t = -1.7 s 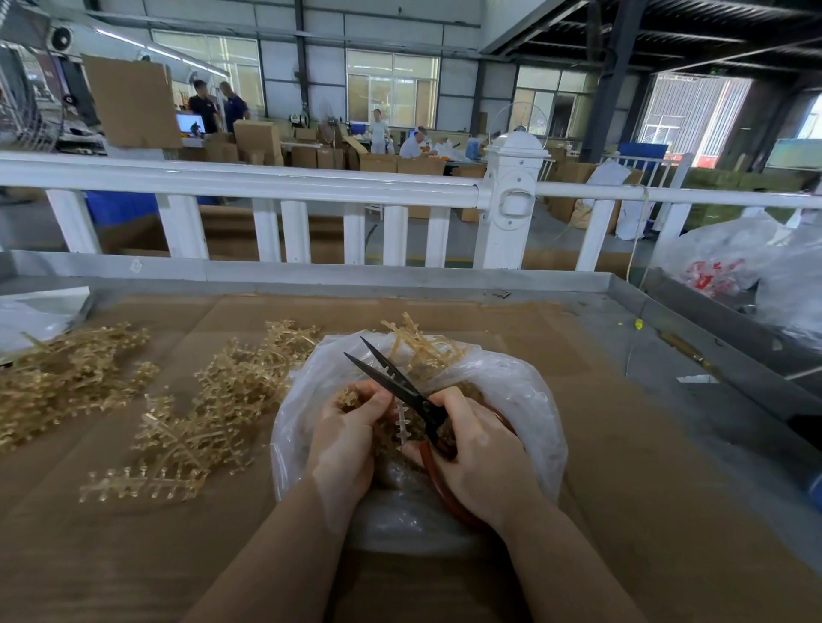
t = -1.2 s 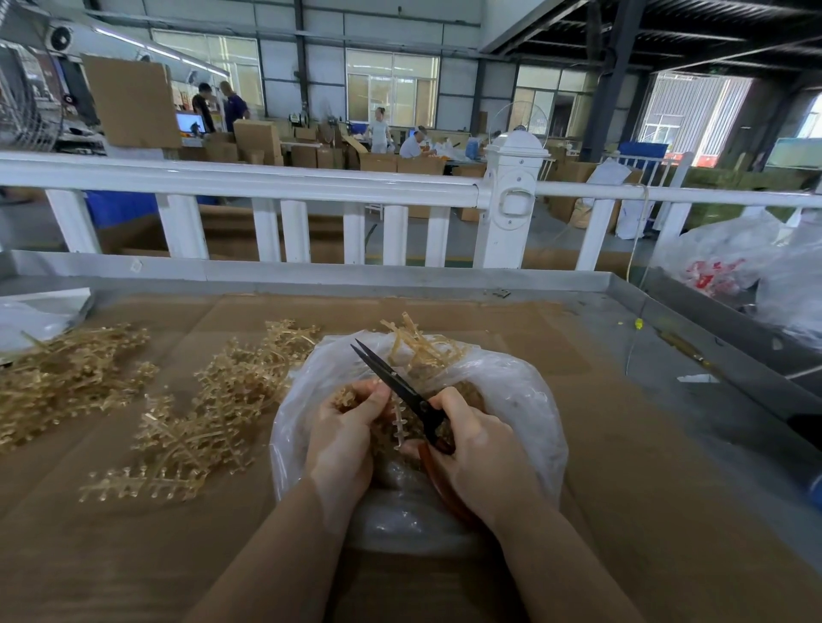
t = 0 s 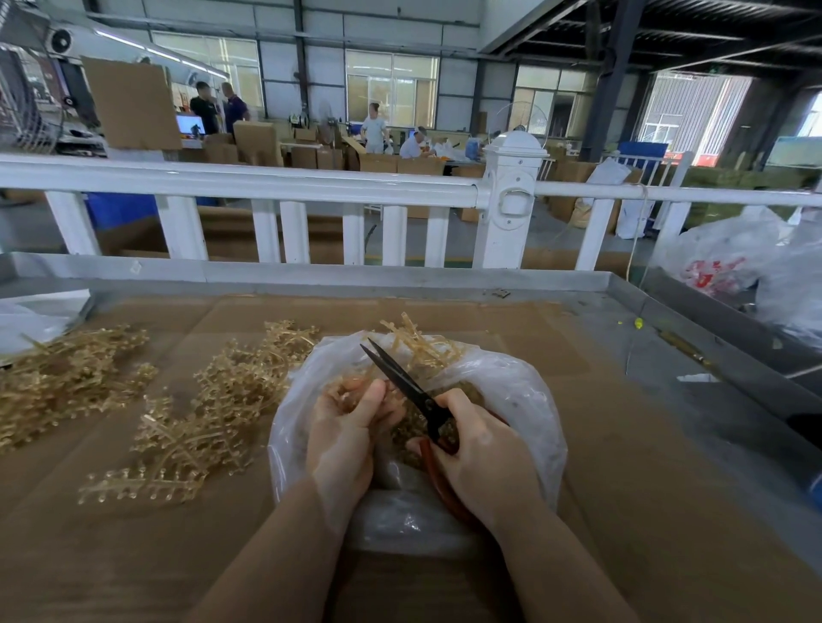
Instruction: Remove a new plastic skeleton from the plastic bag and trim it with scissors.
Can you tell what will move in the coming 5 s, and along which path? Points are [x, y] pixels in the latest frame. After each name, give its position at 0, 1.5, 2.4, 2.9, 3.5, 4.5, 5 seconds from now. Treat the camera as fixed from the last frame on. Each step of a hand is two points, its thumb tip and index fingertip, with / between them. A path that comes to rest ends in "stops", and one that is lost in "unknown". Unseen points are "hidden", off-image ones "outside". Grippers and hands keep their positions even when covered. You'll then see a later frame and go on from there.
golden plastic skeleton sprig: [366, 390] [355, 389] [354, 381] stops
right hand: [409, 435]/[429, 398] [405, 440]/[427, 399] [407, 438]/[428, 400] [410, 435]/[432, 399] [401, 452]/[422, 402] stops

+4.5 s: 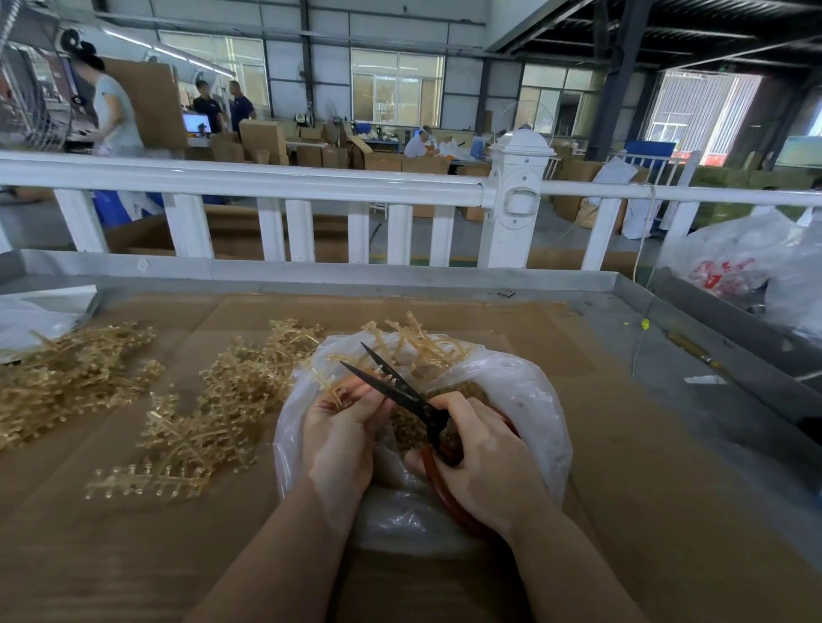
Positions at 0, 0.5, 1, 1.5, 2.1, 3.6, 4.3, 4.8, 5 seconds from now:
golden plastic skeleton sprig: [356, 376] [357, 376] [356, 378] [355, 380] [359, 381] [374, 383] [372, 386] [369, 381] [365, 384]
left hand: [378, 392]/[377, 375] [381, 392]/[378, 381] [383, 390]/[374, 380] [381, 391]/[382, 377] [373, 378]/[377, 372] [394, 388]/[392, 363] [382, 384]/[374, 374] [374, 379]/[355, 387] [371, 379]/[351, 389]

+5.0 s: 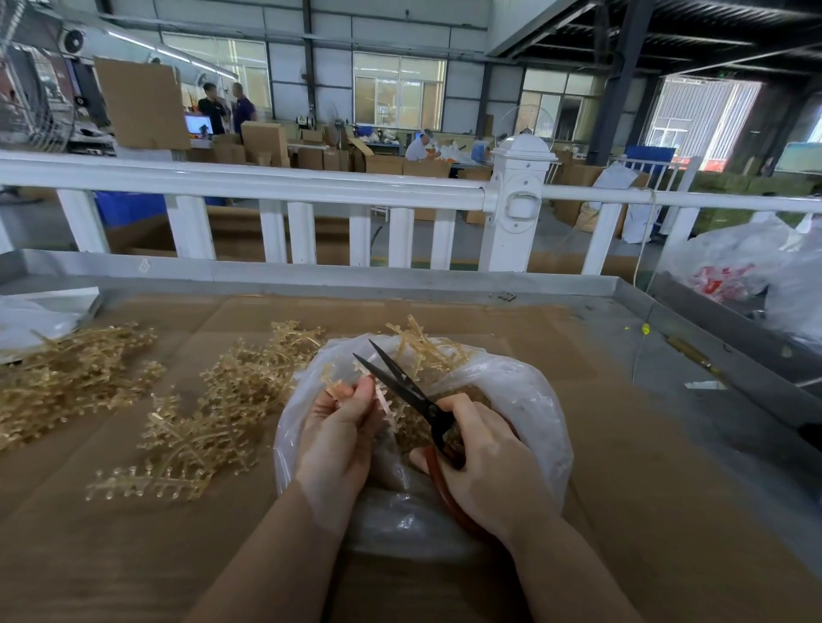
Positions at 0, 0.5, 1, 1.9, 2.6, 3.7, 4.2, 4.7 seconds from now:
golden plastic skeleton sprig: [367, 387] [366, 390] [386, 394] [371, 391] [378, 391] [373, 388] [372, 390] [381, 386]
left hand: [373, 382]/[353, 392] [369, 383]/[354, 390] [391, 389]/[377, 393] [378, 383]/[380, 376] [383, 388]/[386, 379] [378, 382]/[380, 377] [374, 389]/[376, 377] [383, 388]/[386, 379]

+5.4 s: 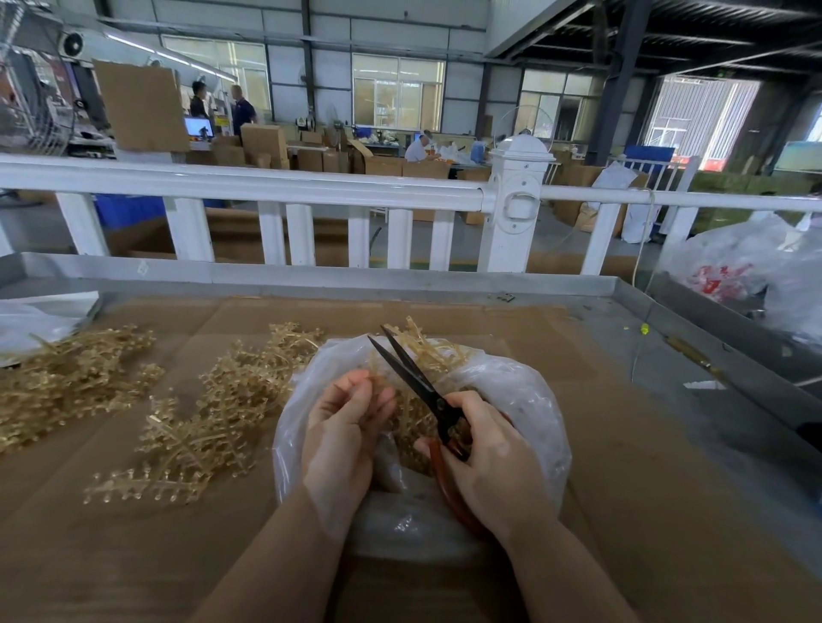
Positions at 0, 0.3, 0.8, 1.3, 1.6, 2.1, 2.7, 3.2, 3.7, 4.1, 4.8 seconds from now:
black scissors with red handles: [442, 409] [444, 409] [441, 409] [428, 418] stops
golden plastic skeleton sprig: [383, 382] [390, 381] [384, 382] [369, 373] [365, 371] [368, 372] [369, 374] [369, 375] [367, 377] [370, 376] [375, 383]
left hand: [372, 388]/[374, 376] [390, 402]/[385, 362] [383, 395]/[369, 362] [366, 390]/[354, 355] [361, 390]/[345, 354] [365, 392]/[354, 355] [370, 396]/[360, 360] [368, 398]/[356, 364] [364, 396]/[349, 365] [371, 395]/[361, 361] [378, 395]/[369, 370]
right hand: [416, 444]/[435, 403] [417, 440]/[436, 401] [411, 445]/[431, 404] [405, 461]/[423, 403] [402, 463]/[422, 404] [404, 462]/[423, 405] [402, 462]/[422, 405] [401, 462]/[421, 408] [401, 463]/[419, 407] [399, 456]/[420, 412] [402, 455]/[424, 414]

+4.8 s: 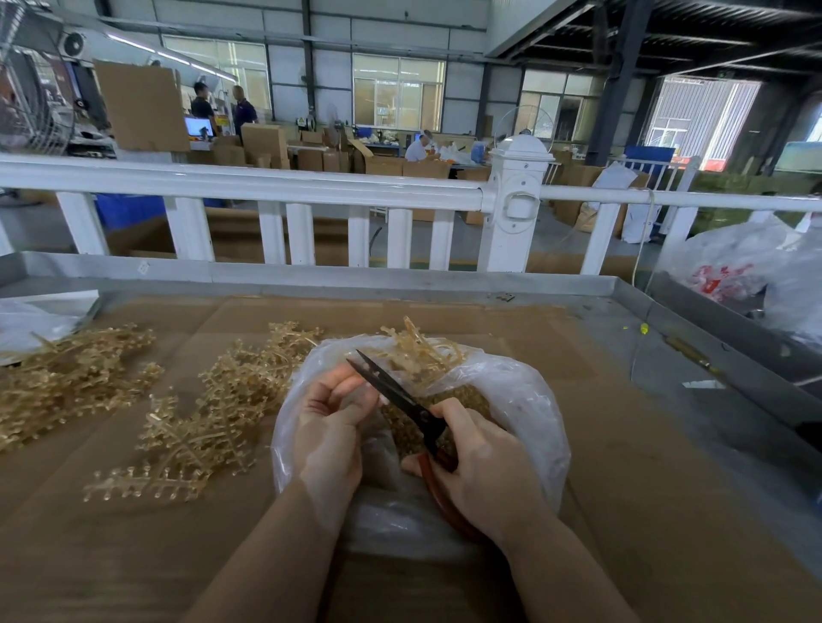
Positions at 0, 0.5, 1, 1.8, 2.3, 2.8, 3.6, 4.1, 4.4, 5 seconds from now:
black scissors with red handles: [426, 420] [428, 417] [428, 418] [430, 418] [430, 420] [444, 406] [431, 413] stops
golden plastic skeleton sprig: [374, 382] [377, 381] [379, 388] [385, 394] [389, 396] [387, 378] [390, 389] stops
left hand: [377, 393]/[368, 368] [376, 396]/[373, 372] [378, 397]/[371, 377] [382, 403]/[375, 389] [387, 403]/[376, 384] [395, 398]/[372, 370] [377, 389]/[376, 376] [385, 396]/[391, 391] [389, 393]/[393, 395] [382, 388]/[383, 383]
right hand: [401, 452]/[422, 412] [401, 453]/[421, 408] [402, 448]/[424, 410] [400, 453]/[424, 411] [402, 446]/[426, 413] [416, 434]/[439, 402] [408, 448]/[427, 409] stops

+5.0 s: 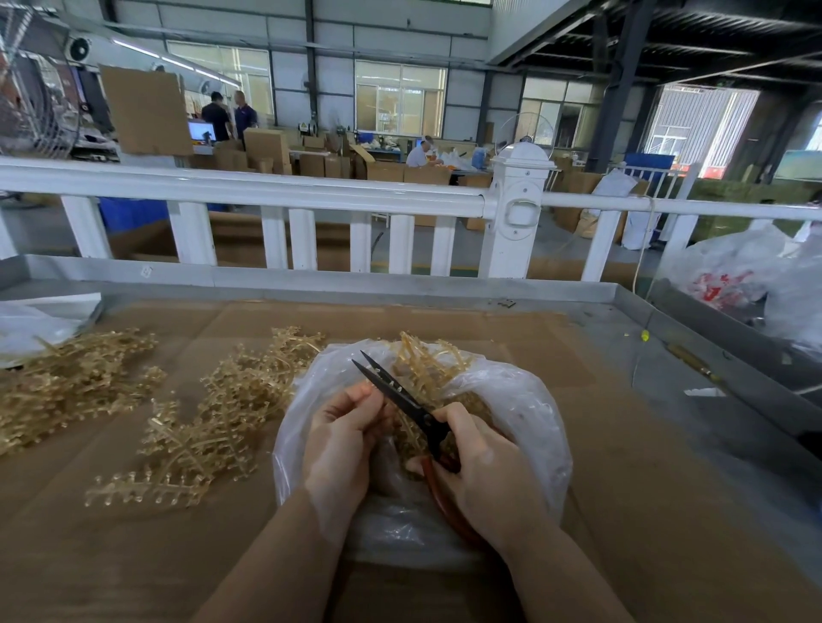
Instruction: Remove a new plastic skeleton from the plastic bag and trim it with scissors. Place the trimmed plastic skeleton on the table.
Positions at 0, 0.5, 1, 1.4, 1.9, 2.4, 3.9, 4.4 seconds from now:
black scissors with red handles: [430, 424] [432, 421] [433, 420] [432, 421] [431, 423] [462, 367] [459, 398] [458, 413]
golden plastic skeleton sprig: [393, 397] [399, 404] [395, 401] [395, 402] [394, 400] [415, 354] hidden hidden
left hand: [384, 395]/[384, 390] [390, 402]/[393, 401] [385, 395]/[395, 393] [382, 396]/[391, 394] [381, 396]/[390, 394] [382, 336]/[386, 339] [314, 330]/[321, 323] [323, 367]/[307, 380]
right hand: [404, 453]/[427, 412] [406, 455]/[428, 413] [406, 455]/[428, 415] [405, 456]/[426, 414] [403, 454]/[428, 414] [432, 387]/[454, 368] [442, 395]/[464, 354] [439, 413]/[461, 376]

